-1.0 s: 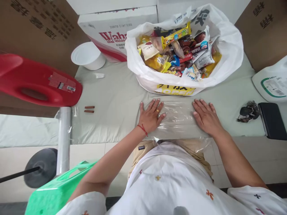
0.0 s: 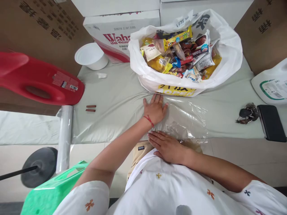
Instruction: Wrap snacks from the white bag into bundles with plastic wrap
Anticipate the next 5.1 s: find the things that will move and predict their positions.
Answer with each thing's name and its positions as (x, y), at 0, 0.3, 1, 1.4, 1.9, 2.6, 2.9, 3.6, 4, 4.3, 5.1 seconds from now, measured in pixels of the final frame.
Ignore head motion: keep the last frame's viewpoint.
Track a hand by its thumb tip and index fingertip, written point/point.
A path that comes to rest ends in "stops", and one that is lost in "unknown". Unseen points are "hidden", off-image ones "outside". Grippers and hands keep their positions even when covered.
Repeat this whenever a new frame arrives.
blue cracker packet: hidden hidden (187, 78) (186, 79) (226, 33) (191, 117) (204, 118) (186, 116) (181, 117) (179, 118) (177, 117)
white and blue biscuit packet: (193, 75) (193, 75) (195, 74) (195, 77) (239, 41) (191, 127) (206, 125) (189, 123) (185, 123) (183, 124) (178, 118)
flat white snack packet: hidden hidden hidden hidden (207, 53) (177, 122) (176, 131) stops
right hand: (152, 154)/(146, 141) (175, 151)/(165, 150) (191, 80)/(189, 72) (192, 83)/(189, 74) (221, 46)/(240, 21) (182, 119)/(191, 119) (200, 119)/(208, 119) (183, 119)/(189, 118) (178, 119)/(183, 120) (178, 121)/(183, 121) (173, 108)/(178, 112)

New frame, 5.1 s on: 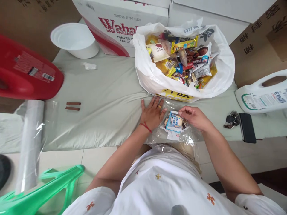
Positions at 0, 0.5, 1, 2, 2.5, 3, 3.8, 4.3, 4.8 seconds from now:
left hand: (166, 109)/(164, 100) (166, 108)/(164, 100) (162, 106)/(163, 100) (160, 102)/(161, 105) (178, 110)/(176, 112) (180, 119)/(179, 115) (183, 118)/(181, 117) (178, 116)/(183, 113) (178, 136)/(173, 133)
right hand: (177, 113)/(179, 116) (160, 146)/(160, 147) (155, 147)/(150, 140) (172, 151)/(171, 154) (174, 152)/(174, 155) (188, 147)/(187, 151) (195, 134)/(197, 143) (178, 137)/(179, 142) (177, 137)/(178, 141)

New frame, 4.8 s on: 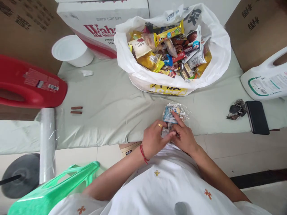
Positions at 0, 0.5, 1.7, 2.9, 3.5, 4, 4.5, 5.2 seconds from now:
clear plastic wrap sheet: (175, 118) (175, 118) (173, 122) (171, 123) (173, 120) (173, 123) (174, 121) (175, 126)
blue cracker packet: (168, 113) (168, 113) (171, 113) (166, 109) (167, 130) (167, 127) (166, 126) (201, 108)
white and blue biscuit packet: (175, 112) (175, 112) (177, 110) (168, 109) (167, 118) (173, 116) (178, 112) (178, 114)
left hand: (172, 131)/(167, 128) (172, 130)/(172, 135) (162, 116)/(163, 117) (154, 114)/(156, 117) (158, 116)/(160, 118) stops
right hand: (172, 133)/(173, 136) (173, 131)/(176, 136) (184, 110)/(178, 105) (177, 114)/(170, 113) (180, 135)/(172, 135) (175, 119)/(171, 111) (174, 130)/(165, 128) (181, 120)/(177, 109)

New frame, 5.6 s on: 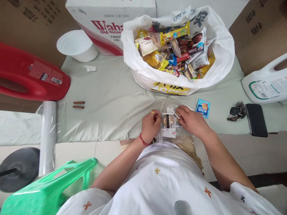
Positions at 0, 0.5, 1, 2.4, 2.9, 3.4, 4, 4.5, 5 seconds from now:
clear plastic wrap sheet: (176, 124) (178, 119) (180, 116) (185, 120) (183, 120) (179, 122) stops
white and blue biscuit packet: (178, 115) (167, 122) hidden (173, 120) stops
left hand: (159, 115)/(161, 117) (159, 114)/(161, 115) (173, 122)/(176, 119) (175, 130)/(182, 125) (178, 128)/(183, 118) (174, 126)/(174, 118) (165, 121)/(166, 123) (164, 119)/(164, 121) (164, 119)/(163, 121)
right hand: (181, 117)/(175, 110) (176, 130)/(166, 130) (180, 125)/(172, 120) (209, 127)/(206, 132) (191, 124)/(191, 124) (181, 122)/(186, 120) (185, 119)/(185, 111) (188, 115)/(184, 113) (187, 116)/(183, 113)

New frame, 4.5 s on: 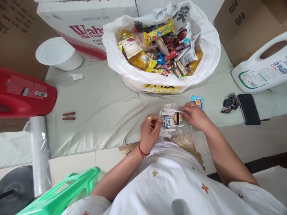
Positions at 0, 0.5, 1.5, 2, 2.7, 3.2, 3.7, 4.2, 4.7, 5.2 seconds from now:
clear plastic wrap sheet: (174, 122) (175, 123) (175, 123) (177, 123) (180, 121) (180, 120) (172, 117) (170, 119) stops
flat white snack packet: (167, 131) (167, 131) (167, 131) (167, 131) (170, 112) stops
left hand: (159, 120)/(159, 122) (159, 120)/(159, 122) (159, 120)/(160, 121) (173, 126)/(175, 124) (174, 130)/(176, 130) (170, 126)/(174, 129) (171, 126)/(171, 132) (169, 117)/(164, 109) (172, 99)/(168, 104) (173, 106)/(171, 99)
right hand: (183, 113)/(179, 111) (183, 113)/(178, 111) (179, 111)/(179, 115) (173, 113)/(172, 115) (199, 106)/(198, 110) (187, 127)/(188, 125) (174, 128)/(167, 117) (169, 128)/(166, 118) (169, 132)/(165, 117) (169, 131)/(164, 116)

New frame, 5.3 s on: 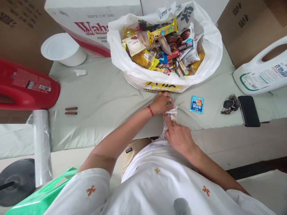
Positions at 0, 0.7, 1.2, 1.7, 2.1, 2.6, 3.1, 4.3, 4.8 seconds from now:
clear plastic wrap sheet: (170, 118) (169, 120) (171, 125) (179, 120) (182, 122) (181, 120) (182, 121) (181, 121) (176, 122)
flat white snack packet: (171, 112) (170, 119) (172, 129) (181, 122) (180, 121) (182, 121) (181, 121) (183, 122) (178, 122)
left hand: (172, 107)/(172, 104) (170, 122)/(175, 115) (172, 124)/(175, 112) (177, 118)/(171, 110) (176, 118)/(170, 110) (176, 119)/(169, 111) (176, 119)/(169, 110) (179, 120)/(172, 111) (172, 124)/(175, 113)
right hand: (168, 130)/(164, 115) (167, 134)/(162, 126) (179, 148)/(178, 148) (181, 133)/(183, 134) (193, 139)/(193, 140) (189, 122)/(192, 111) (204, 125)/(204, 121) (195, 134)/(187, 135) (173, 116)/(175, 115)

